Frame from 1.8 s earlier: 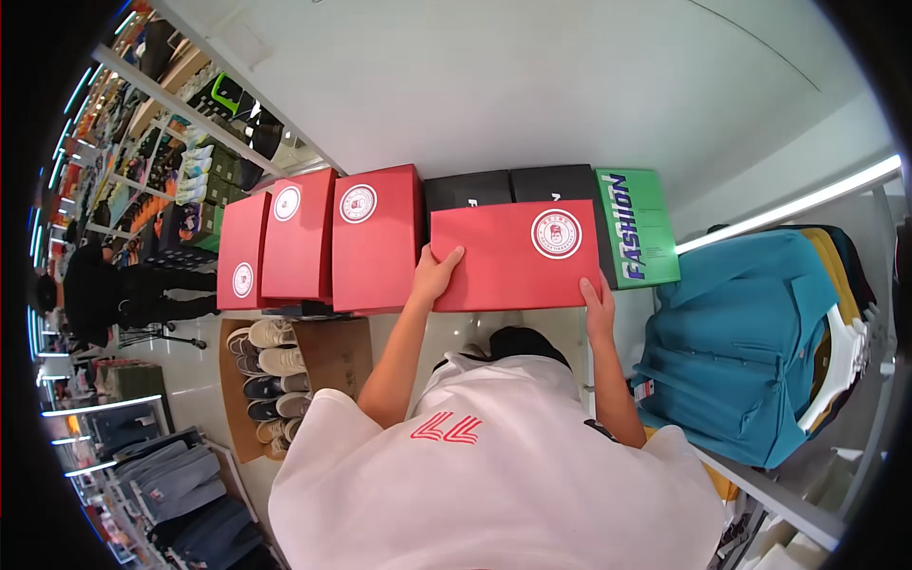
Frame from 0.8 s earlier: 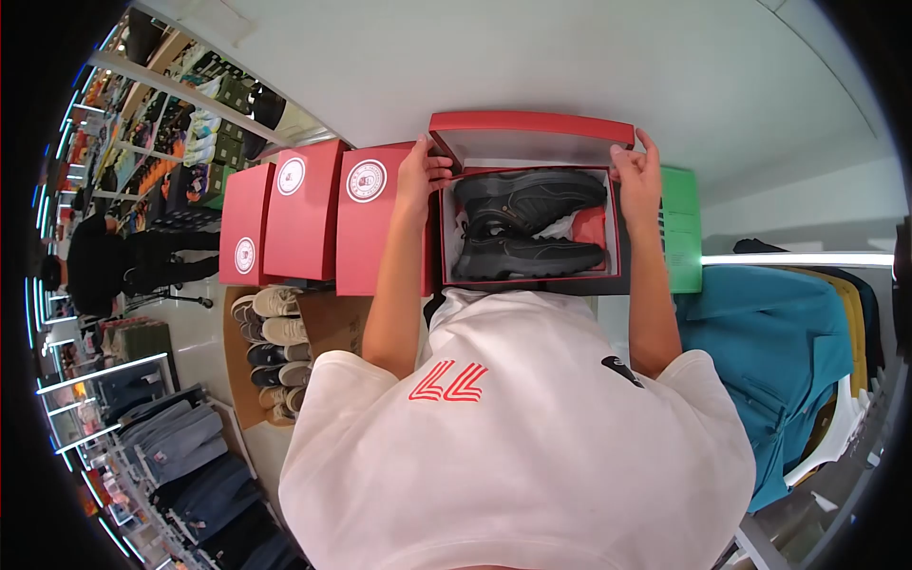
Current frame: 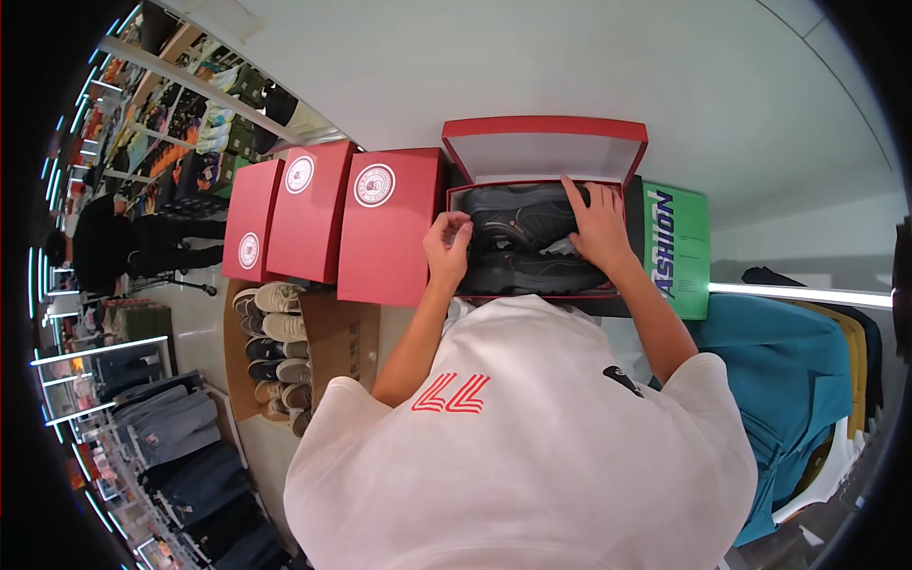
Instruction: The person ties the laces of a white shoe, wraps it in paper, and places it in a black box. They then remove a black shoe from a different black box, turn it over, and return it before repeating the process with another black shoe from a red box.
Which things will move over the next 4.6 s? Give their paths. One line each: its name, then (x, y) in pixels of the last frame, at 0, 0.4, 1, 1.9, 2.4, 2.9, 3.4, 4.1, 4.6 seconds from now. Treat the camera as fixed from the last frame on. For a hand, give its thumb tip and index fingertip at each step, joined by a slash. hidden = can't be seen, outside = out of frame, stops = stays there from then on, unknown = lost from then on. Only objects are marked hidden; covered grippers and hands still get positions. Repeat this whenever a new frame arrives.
black shoe with price tag: (534, 212) (531, 221) (628, 164) (507, 233) (508, 242) (508, 244) (497, 243) (498, 255) (494, 261)
left hand: (468, 225)/(468, 218) (453, 215)/(458, 212) (461, 200)/(473, 181) (396, 180)/(438, 174) (469, 218)/(448, 189) (481, 244)/(438, 193) (408, 250)/(417, 186) (438, 276)/(434, 198) (430, 284)/(431, 204)
right hand: (577, 231)/(565, 180) (579, 244)/(565, 199) (650, 230)/(654, 190) (569, 221)/(548, 234) (523, 237)/(527, 194) (505, 242)/(520, 192) (543, 225)/(518, 196) (519, 251)/(541, 195) (516, 266)/(542, 190)

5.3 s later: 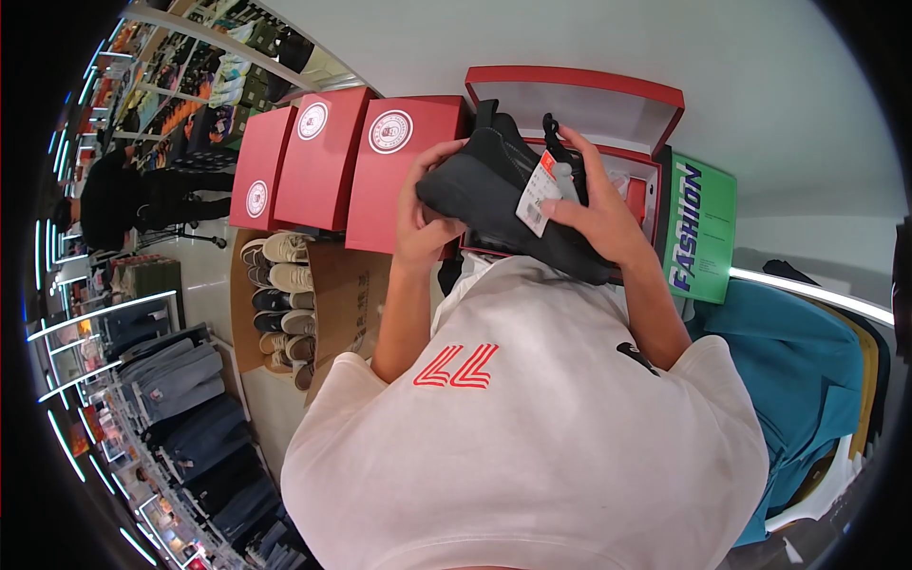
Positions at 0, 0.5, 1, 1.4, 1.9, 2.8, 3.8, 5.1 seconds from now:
black shoe with price tag: (516, 202) (540, 196) (529, 200) (530, 202) (534, 201) (547, 188) (530, 219) (524, 209)
left hand: (459, 225)/(458, 144) (519, 171)/(494, 103) (491, 155)/(473, 108) (496, 180)/(473, 115) (500, 181)/(473, 117) (549, 181)/(511, 82) (482, 159)/(451, 134) (518, 192)/(513, 135)
right hand: (543, 204)/(562, 134) (545, 148)/(515, 157) (538, 154)/(510, 168) (548, 151)/(517, 161) (551, 150)/(518, 158) (542, 151)/(495, 178) (544, 199)/(530, 169) (530, 189)/(523, 138)

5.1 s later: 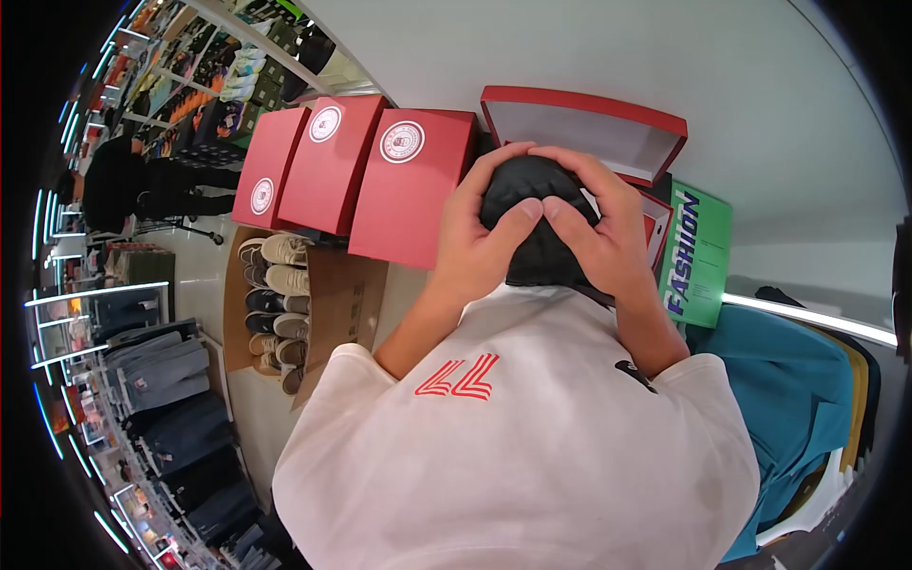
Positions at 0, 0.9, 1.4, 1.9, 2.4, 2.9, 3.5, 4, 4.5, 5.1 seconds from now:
black shoe with price tag: (539, 221) (536, 251) (509, 202) (612, 185) (597, 210) (579, 200) (574, 194) (575, 189) (571, 196) (571, 198)
black shoe without tag: hidden hidden hidden (557, 257) (573, 267) (570, 262) (559, 257) stops
left hand: (535, 204)/(533, 151) (546, 311)/(520, 247) (357, 169)/(405, 138) (497, 133)/(529, 147) (547, 271)/(542, 215) (550, 264)/(545, 220) (536, 266)/(532, 232) (552, 234)/(547, 215) (537, 241)/(545, 238) (533, 244)/(560, 241)
right hand: (546, 202)/(542, 154) (541, 310)/(556, 246) (599, 254)/(618, 178) (663, 241)/(700, 197) (643, 202)/(672, 195) (629, 208)/(642, 190) (576, 230)/(565, 185) (575, 225)/(578, 187) (577, 234)/(573, 195) (583, 237)/(576, 199)

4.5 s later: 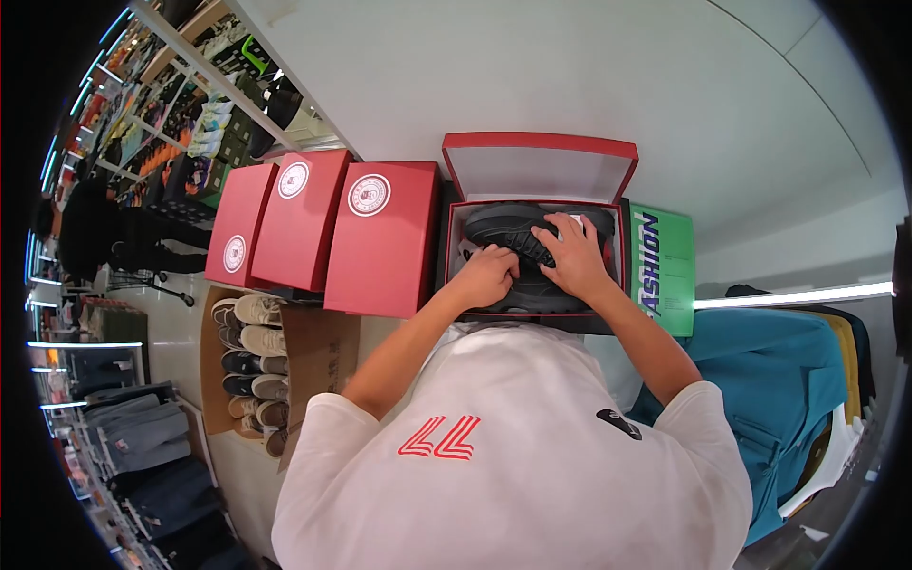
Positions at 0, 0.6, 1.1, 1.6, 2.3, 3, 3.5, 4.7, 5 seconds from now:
red shoebox with hinged lid: (536, 248) (536, 248) (536, 248) (536, 248) (538, 254) (545, 259) (540, 267) (583, 279) (617, 269)
left hand: (508, 280)/(515, 276) (504, 283)/(529, 277) (520, 294)/(524, 282) (511, 259)/(506, 222) (483, 191)/(452, 167) (461, 301)/(438, 269) (461, 306)/(443, 288) (556, 350)/(560, 342) (605, 364)/(609, 358)
right hand: (545, 268)/(537, 231) (551, 270)/(540, 234) (543, 281)/(539, 250) (539, 275)/(537, 252) (628, 169)/(657, 163) (626, 289)/(643, 266) (620, 297)/(633, 282) (646, 260)/(677, 252) (626, 311)/(657, 289)

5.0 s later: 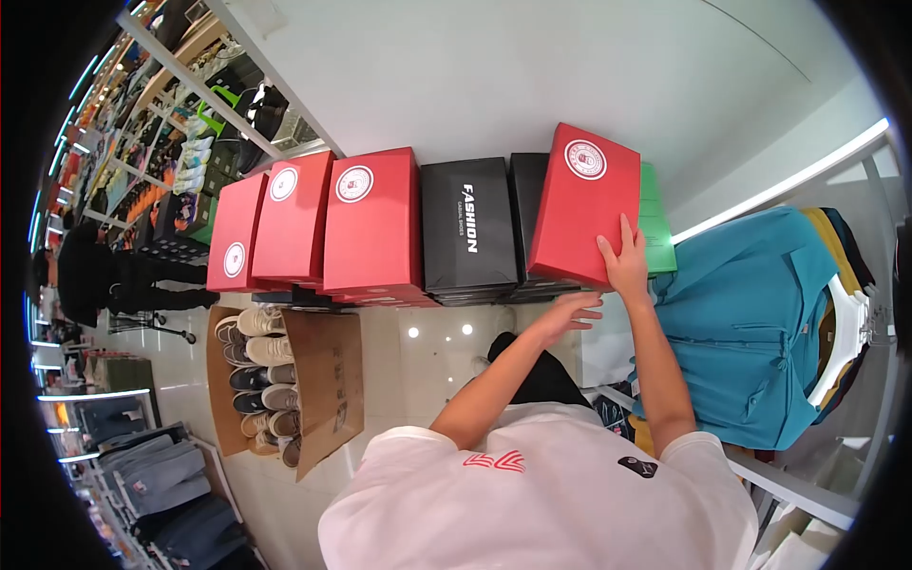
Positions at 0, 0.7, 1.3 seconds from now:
left hand: (593, 292)/(598, 293) (467, 266)/(455, 280) (448, 274)/(433, 279)
right hand: (601, 240)/(626, 217) (612, 233)/(615, 217) (486, 290)/(519, 262)

